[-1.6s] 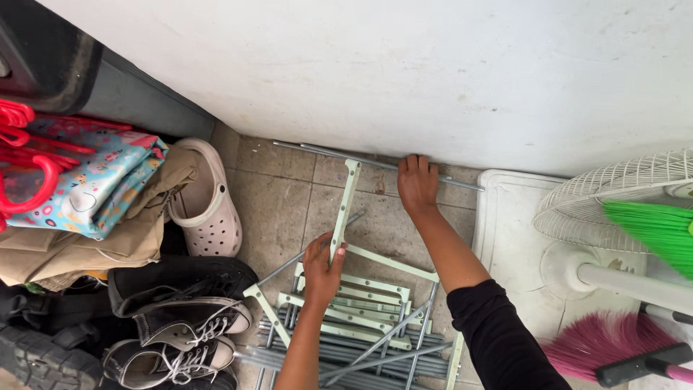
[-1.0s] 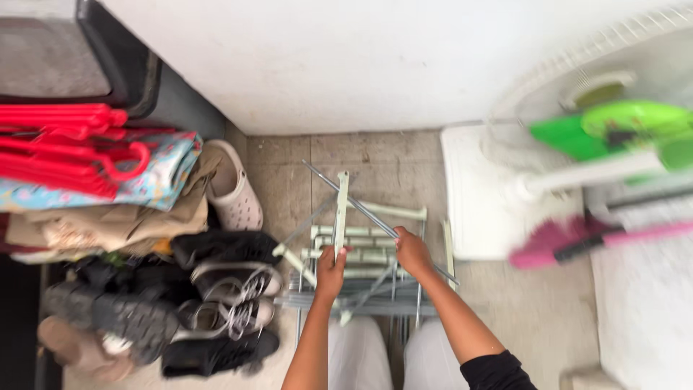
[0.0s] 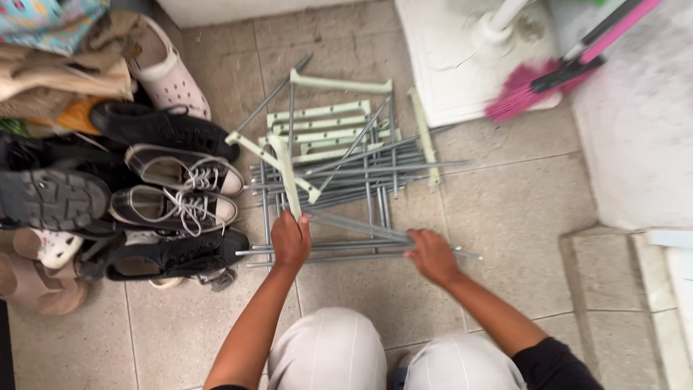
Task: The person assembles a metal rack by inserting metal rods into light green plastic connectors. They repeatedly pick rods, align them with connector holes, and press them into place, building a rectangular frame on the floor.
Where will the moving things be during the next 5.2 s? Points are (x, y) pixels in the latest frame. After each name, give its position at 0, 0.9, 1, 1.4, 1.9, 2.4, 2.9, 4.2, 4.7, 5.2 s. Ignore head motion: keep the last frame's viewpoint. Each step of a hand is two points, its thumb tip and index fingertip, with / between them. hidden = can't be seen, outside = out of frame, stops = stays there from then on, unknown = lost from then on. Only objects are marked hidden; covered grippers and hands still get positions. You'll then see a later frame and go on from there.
light green plastic connector: (289, 182) (321, 203) (326, 204) (335, 214) (330, 222) (351, 198) (407, 214) (421, 211) (418, 243) (413, 232)
light green plastic connector: (271, 163) (271, 163) (271, 163) (271, 163) (271, 163) (271, 163) (271, 163) (267, 137) (270, 154) (226, 153)
bunch of gray metal rods: (379, 232) (350, 246) (353, 241) (352, 235) stops
gray metal rod: hidden (348, 327) (348, 327) (348, 327) (353, 310) (356, 220) hidden hidden hidden hidden
gray metal rod: (352, 149) (352, 149) (352, 149) (352, 149) (352, 149) (352, 149) (352, 149) (340, 151) (351, 158) (334, 138)
gray metal rod: (273, 95) (273, 95) (273, 95) (273, 95) (273, 95) (273, 95) (273, 95) (289, 74) (295, 69) (272, 62)
left hand: (305, 215)/(298, 213) (316, 238)/(310, 235) (319, 238)/(312, 236) (329, 244)/(324, 233) (325, 244)/(321, 232) (331, 220)/(327, 211) (366, 223)/(366, 215) (271, 138)/(276, 139) (284, 162)/(281, 157) (254, 162)/(243, 153)
right hand: (405, 254)/(409, 231) (370, 256)/(371, 242) (373, 247)/(371, 234) (370, 244)/(369, 224) (384, 311)/(371, 304) (371, 210)/(370, 205) (374, 202)/(369, 194) (405, 238)/(402, 240) (415, 256)/(418, 255) (419, 241)/(415, 250)

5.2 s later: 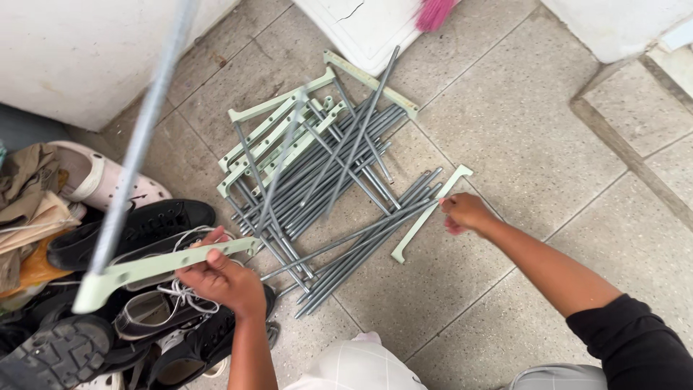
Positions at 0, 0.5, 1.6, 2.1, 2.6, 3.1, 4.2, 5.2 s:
light green plastic connector: (171, 263) (282, 223) (358, 190) (199, 205) (282, 203) (340, 207) (328, 275) (325, 218)
gray metal rod: (281, 163) (428, 171) (474, 265) (491, 196) (409, 193) (402, 169) stops
gray metal rod: (144, 130) (254, 95) (477, 120) (243, 96) (340, 116) (420, 145) (454, 232) (417, 170)
left hand: (210, 249)/(195, 247) (299, 230)/(295, 218) (366, 233)/(358, 213) (244, 235)/(240, 222) (310, 235)/(312, 228) (351, 242)/(348, 236) (327, 222)/(339, 224) (269, 209)/(272, 198)
right hand: (442, 201)/(444, 212) (377, 254)/(367, 241) (378, 272)/(383, 279) (418, 213)/(410, 212) (381, 231)/(370, 232) (384, 187)/(381, 175) (375, 232)/(366, 221) (369, 208)/(363, 203)

